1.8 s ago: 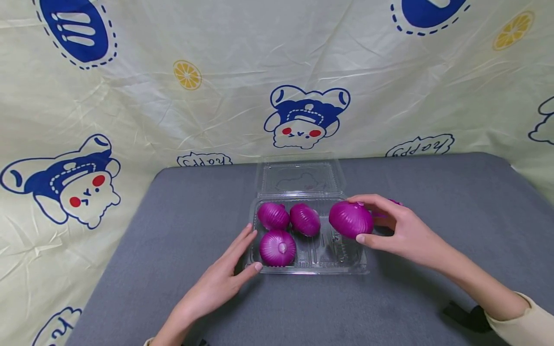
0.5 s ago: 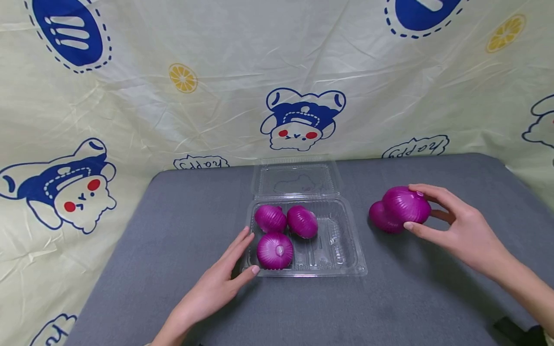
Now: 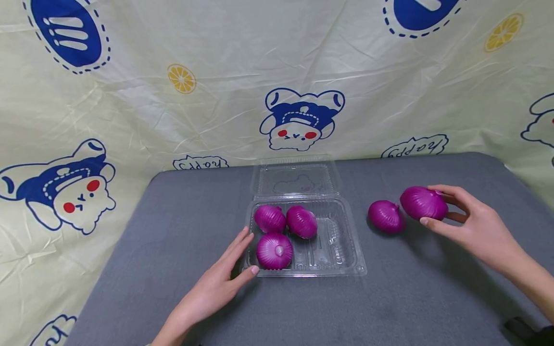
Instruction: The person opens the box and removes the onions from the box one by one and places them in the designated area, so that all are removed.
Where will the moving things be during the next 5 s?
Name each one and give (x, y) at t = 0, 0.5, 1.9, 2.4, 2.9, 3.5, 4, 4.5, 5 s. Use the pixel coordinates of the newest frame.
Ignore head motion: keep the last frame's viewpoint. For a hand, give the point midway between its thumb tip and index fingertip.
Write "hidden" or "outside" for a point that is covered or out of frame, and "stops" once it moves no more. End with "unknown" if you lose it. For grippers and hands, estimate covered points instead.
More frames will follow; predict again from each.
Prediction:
right hand: (429, 204) (437, 207) (431, 209) (430, 205) (405, 204) (365, 223) (341, 232) (328, 231) (320, 226)

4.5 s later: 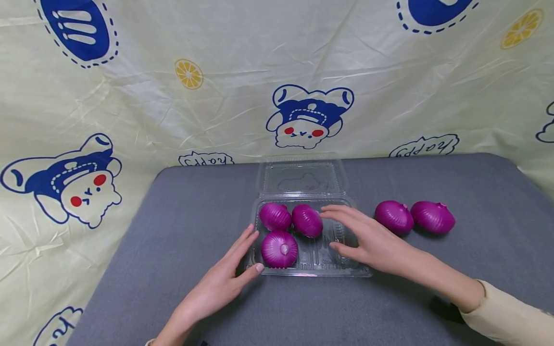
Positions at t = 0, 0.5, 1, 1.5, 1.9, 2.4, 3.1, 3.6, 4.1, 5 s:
purple onion: (307, 221) (307, 221) (308, 223) (312, 238) (315, 243) (316, 239) (330, 228) (348, 225) (376, 225) (438, 221)
right hand: (334, 230) (326, 226) (321, 229) (318, 238) (321, 243) (322, 239) (334, 232) (353, 229) (383, 230) (443, 218)

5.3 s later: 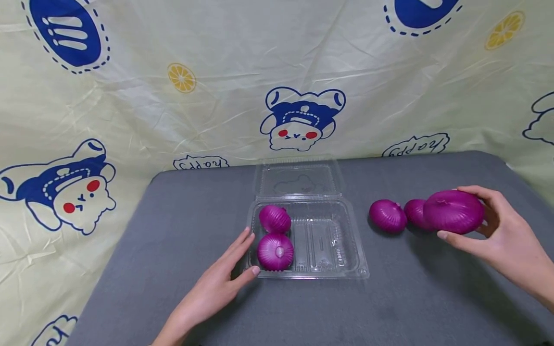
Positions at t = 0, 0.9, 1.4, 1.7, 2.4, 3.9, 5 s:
purple onion: (454, 212) (481, 213) (471, 215) (467, 215) stops
right hand: (451, 210) (483, 212) (476, 213) (474, 212) (473, 214) (406, 214) (347, 226)

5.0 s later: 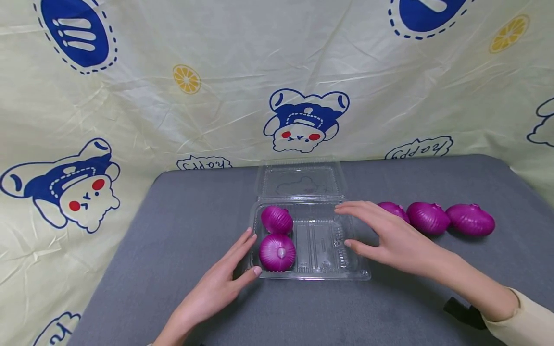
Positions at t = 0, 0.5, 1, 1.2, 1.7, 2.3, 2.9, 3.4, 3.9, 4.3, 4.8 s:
purple onion: (277, 220) (277, 220) (277, 220) (277, 220) (277, 220) (275, 221) (283, 218) (289, 219) (300, 217) (308, 219) (316, 218)
right hand: (349, 228) (326, 229) (307, 230) (301, 229) (290, 222) (283, 225) (290, 222) (297, 222) (306, 220) (313, 223) (320, 222)

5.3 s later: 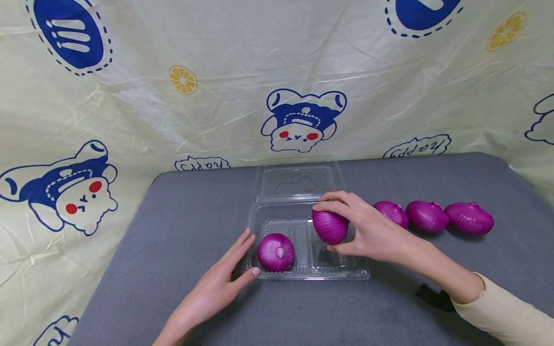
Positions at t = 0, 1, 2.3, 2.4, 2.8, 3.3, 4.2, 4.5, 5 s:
purple onion: (330, 225) (370, 235) (405, 254) stops
right hand: (330, 229) (371, 240) (403, 256) (403, 256) (406, 253) (406, 252) (356, 249) (342, 251) (318, 260)

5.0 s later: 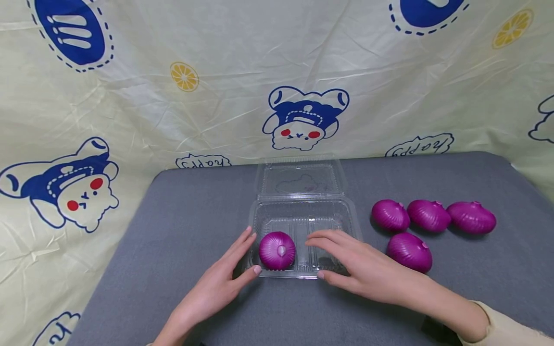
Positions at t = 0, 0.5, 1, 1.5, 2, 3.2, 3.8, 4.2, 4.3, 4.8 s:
purple onion: (277, 251) (277, 251) (277, 251) (276, 251) (280, 250) (298, 233) (318, 220) (335, 214) (338, 213) (358, 211)
right hand: (319, 259) (301, 253) (287, 249) (283, 247) (284, 248) (301, 234) (319, 219) (336, 213) (340, 212) (365, 195)

